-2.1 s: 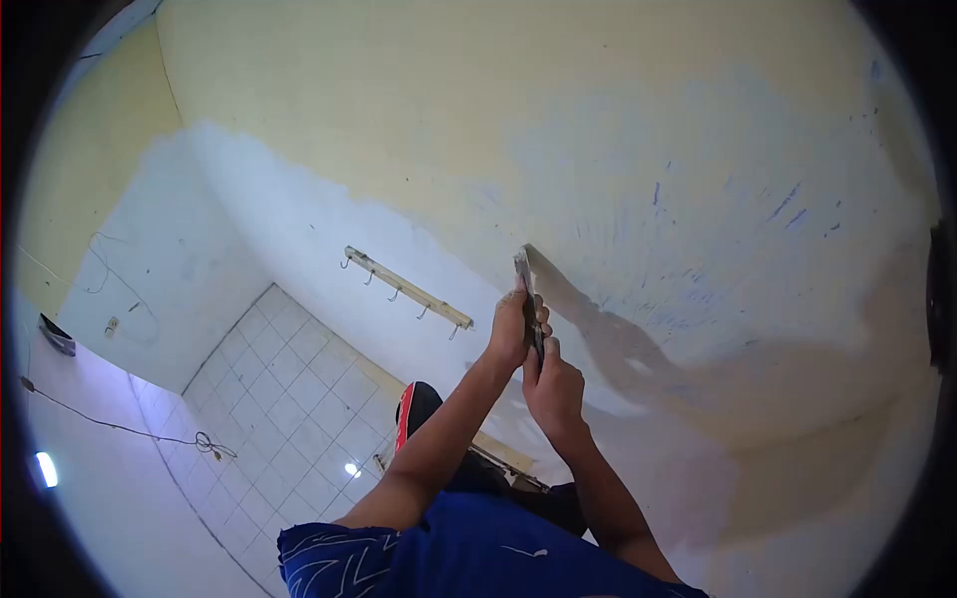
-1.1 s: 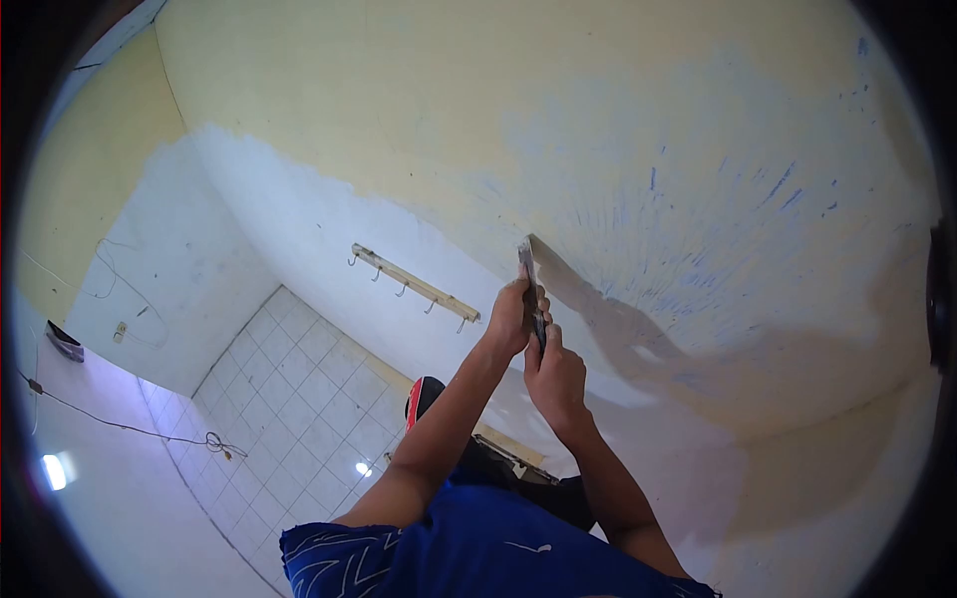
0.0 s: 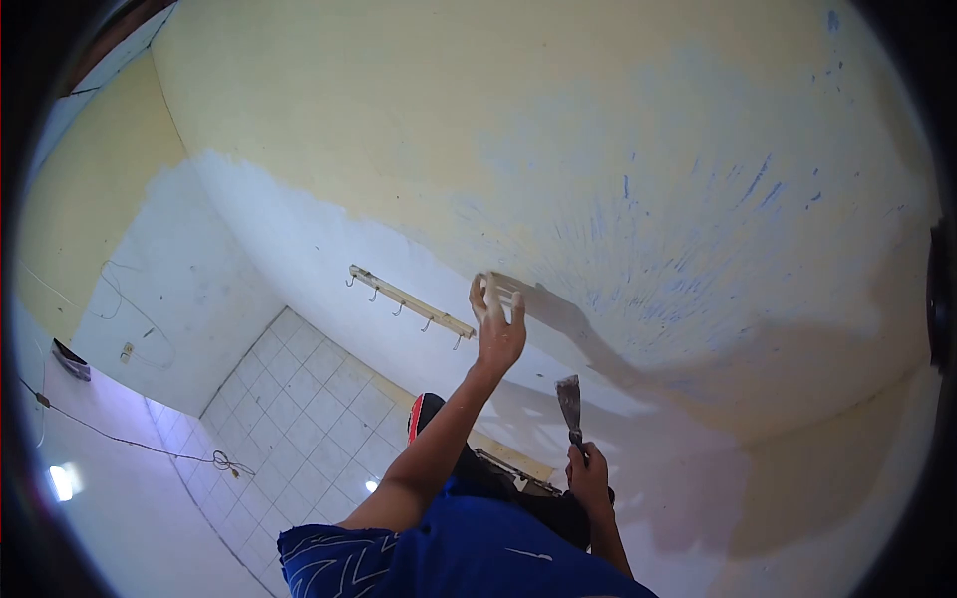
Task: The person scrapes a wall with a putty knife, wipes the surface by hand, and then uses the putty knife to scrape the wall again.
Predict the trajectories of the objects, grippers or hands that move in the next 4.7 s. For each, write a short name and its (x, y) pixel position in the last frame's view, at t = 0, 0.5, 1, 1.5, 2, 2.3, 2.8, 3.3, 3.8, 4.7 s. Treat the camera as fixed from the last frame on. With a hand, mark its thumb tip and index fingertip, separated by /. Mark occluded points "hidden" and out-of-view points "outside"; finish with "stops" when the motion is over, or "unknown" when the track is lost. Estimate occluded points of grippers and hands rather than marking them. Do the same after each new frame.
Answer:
metal putty knife with black handle: (574, 426) (589, 434) (574, 417) (619, 355) (661, 279) (679, 218) (684, 191) (692, 180) (690, 161) (674, 186)
left hand: (517, 298)/(489, 271) (541, 293)/(503, 264) (549, 344)/(550, 341) (613, 324)/(612, 341) (729, 303)/(718, 280) (734, 221)/(688, 204) (738, 186)/(694, 171) (744, 176)/(699, 160) (741, 152)/(695, 138) (725, 181)/(686, 166)
right hand: (571, 449)/(572, 457) (588, 455)/(588, 463) (584, 442)/(577, 449) (602, 397)/(625, 387) (677, 311)/(646, 317) (694, 233)/(662, 263) (705, 202)/(674, 234) (710, 196)/(689, 228) (715, 172)/(693, 209) (696, 200)/(675, 237)

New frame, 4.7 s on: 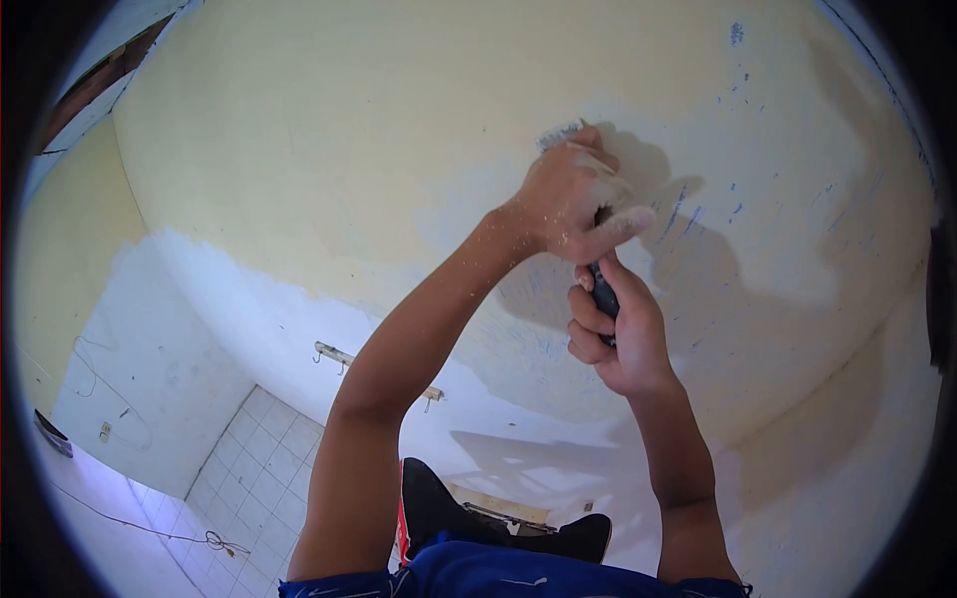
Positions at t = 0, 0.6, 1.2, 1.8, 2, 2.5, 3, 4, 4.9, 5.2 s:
metal putty knife with black handle: (589, 239) (576, 216) (582, 259) (559, 207) (566, 228) (579, 255) (557, 205) (566, 212) (567, 208) (584, 250)
left hand: (636, 224)/(599, 217) (625, 190)/(581, 187) (624, 247)/(585, 238) (603, 188)/(564, 183) (610, 209)/(576, 202) (618, 244)/(579, 231) (604, 183)/(560, 180) (606, 199)/(568, 187) (610, 190)/(574, 184) (626, 239)/(584, 226)
right hand: (610, 247)/(595, 285) (599, 214)/(582, 259) (600, 269)/(588, 301) (580, 208)/(564, 250) (585, 234)/(571, 270) (598, 260)/(581, 295) (581, 209)/(566, 249) (585, 223)/(572, 256) (592, 212)/(576, 253) (600, 262)/(586, 292)

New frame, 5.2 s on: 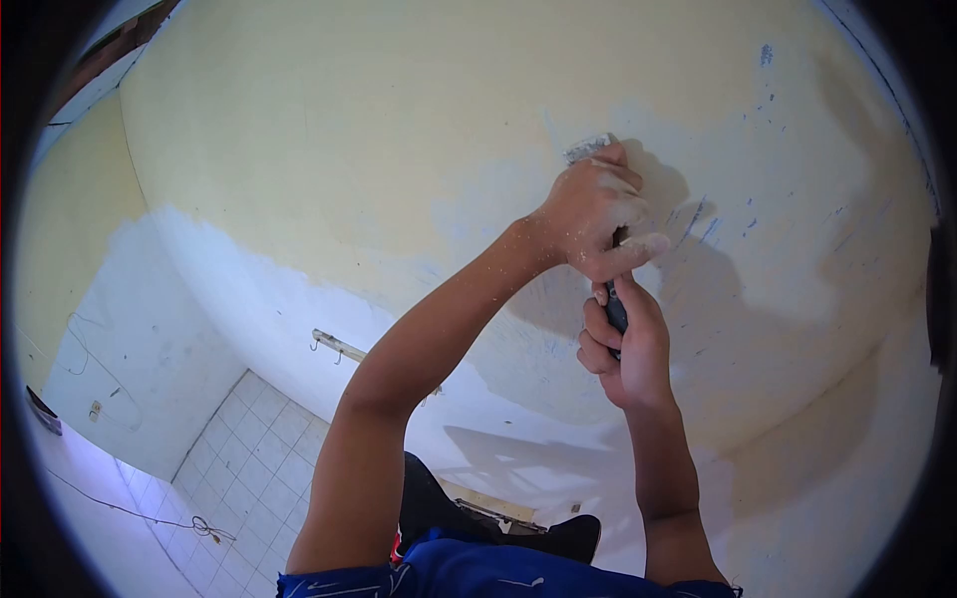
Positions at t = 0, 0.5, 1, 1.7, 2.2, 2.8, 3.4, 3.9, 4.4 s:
metal putty knife with black handle: (607, 254) (597, 220) (611, 255) (599, 221) (609, 236) (610, 247) (604, 201) (619, 237) (615, 220)
left hand: (649, 247)/(608, 231) (642, 202)/(603, 190) (649, 246)/(610, 231) (647, 206)/(603, 193) (648, 226)/(607, 209) (652, 236)/(611, 219) (643, 184)/(605, 173) (658, 225)/(617, 209) (658, 207)/(615, 195)
right hand: (623, 267)/(607, 296) (619, 225)/(602, 263) (630, 268)/(613, 300) (620, 228)/(604, 265) (625, 248)/(611, 280) (629, 256)/(613, 291) (628, 212)/(613, 248) (639, 247)/(625, 280) (638, 225)/(623, 265)

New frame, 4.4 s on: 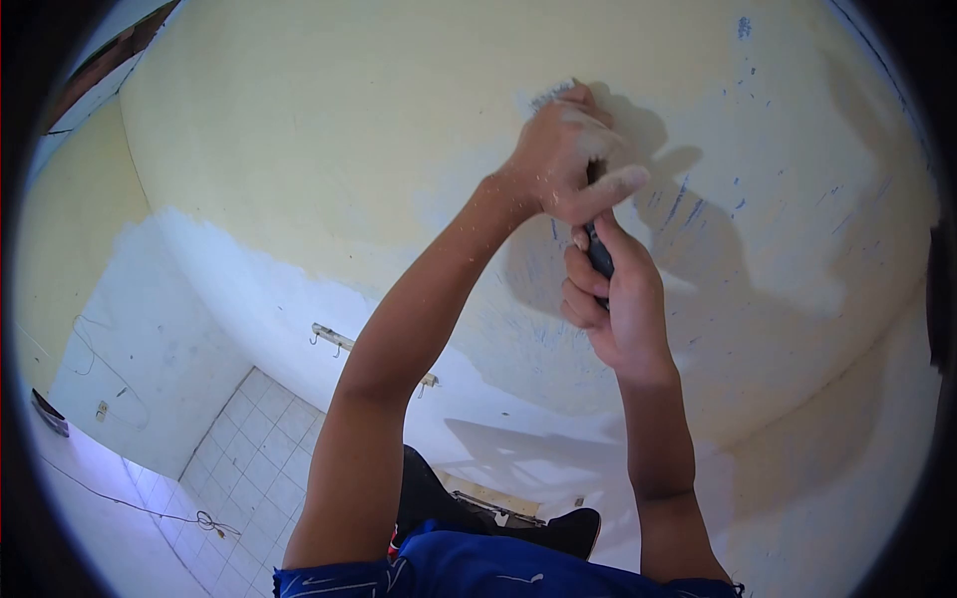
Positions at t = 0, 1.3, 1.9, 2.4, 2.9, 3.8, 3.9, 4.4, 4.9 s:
metal putty knife with black handle: (585, 200) (576, 177) (589, 214) (570, 171) (544, 495) (567, 267) (566, 258) (557, 242) (553, 244)
left hand: (631, 185)/(587, 175) (622, 160)/(578, 149) (634, 205)/(589, 188) (611, 155)/(582, 147) (539, 457)/(538, 455) (553, 219)/(573, 244) (551, 203)/(574, 230) (544, 174)/(572, 208) (549, 178)/(569, 216)
right hand: (608, 204)/(593, 245) (602, 178)/(581, 215) (607, 223)/(591, 255) (589, 182)/(572, 217) (545, 503)/(549, 499) (570, 305)/(576, 304) (565, 296)/(571, 295) (546, 283)/(555, 281) (534, 288)/(548, 284)

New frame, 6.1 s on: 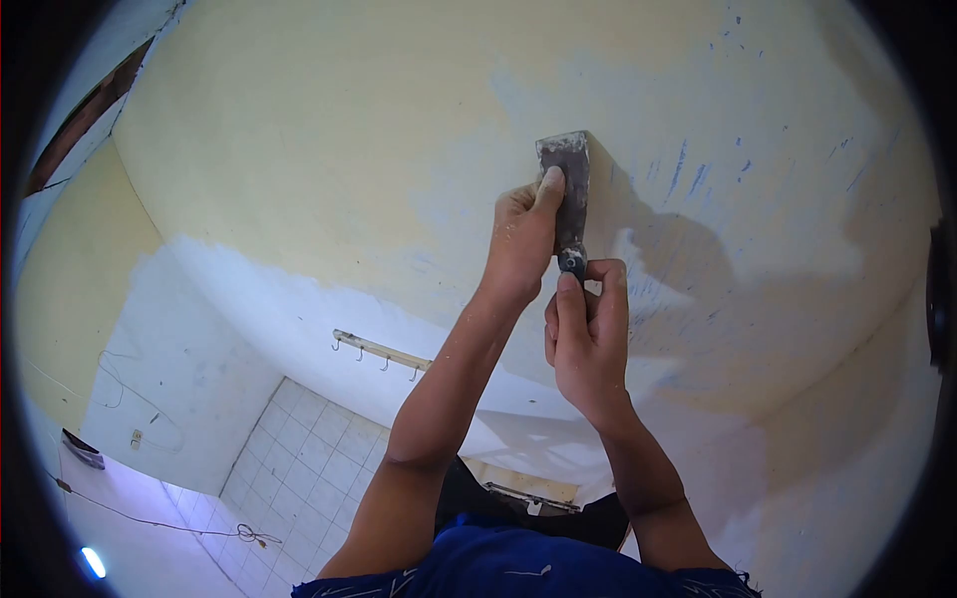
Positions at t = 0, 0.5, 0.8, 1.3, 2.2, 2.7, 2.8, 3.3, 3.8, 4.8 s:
metal putty knife with black handle: (571, 236) (570, 224) (566, 198) (569, 182) (546, 145) (546, 132) (541, 131) (540, 115) (541, 123) (547, 158)
left hand: (555, 168)/(580, 196) (559, 154)/(582, 186) (550, 125)/(577, 159) (543, 108)/(572, 141) (521, 81)/(554, 108) (513, 72)/(547, 98) (509, 67)/(542, 96) (506, 59)/(539, 81) (507, 66)/(541, 88) (516, 91)/(547, 115)
right hand: (562, 275)/(570, 276) (562, 266)/(568, 267) (559, 237)/(568, 241) (566, 220)/(575, 225) (542, 189)/(558, 192) (543, 173)/(558, 181) (538, 170)/(553, 178) (539, 147)/(551, 161) (541, 158)/(554, 169) (540, 194)/(554, 200)

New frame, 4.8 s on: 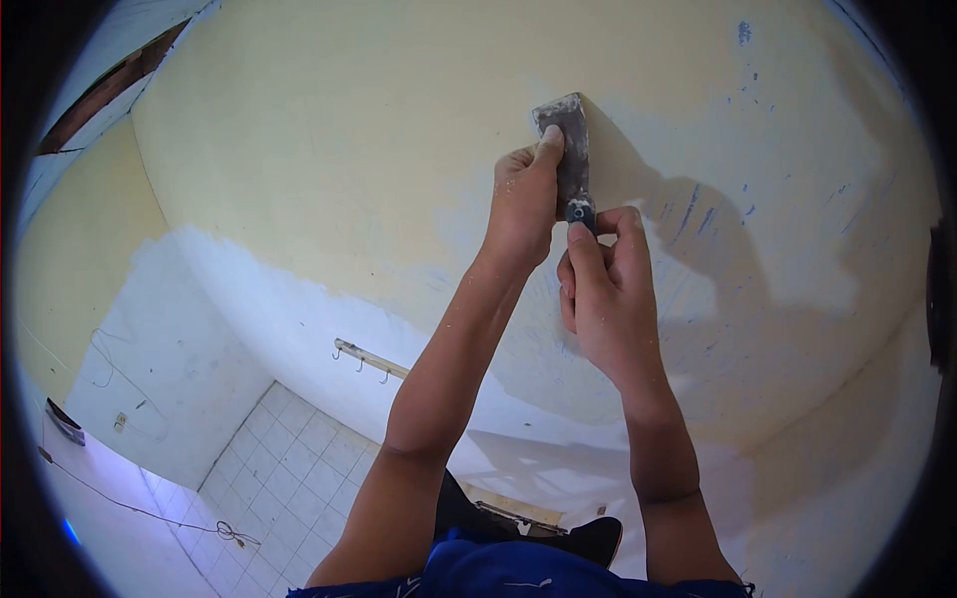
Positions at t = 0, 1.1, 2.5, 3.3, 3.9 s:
metal putty knife with black handle: (577, 194) (574, 196) (550, 173) (558, 203) (561, 193)
left hand: (553, 129)/(579, 154) (547, 128)/(574, 161) (523, 115)/(552, 143) (534, 137)/(560, 167) (531, 125)/(559, 158)
right hand: (572, 227)/(582, 234) (572, 229)/(581, 237) (551, 212)/(561, 220) (551, 239)/(564, 243) (556, 225)/(568, 232)

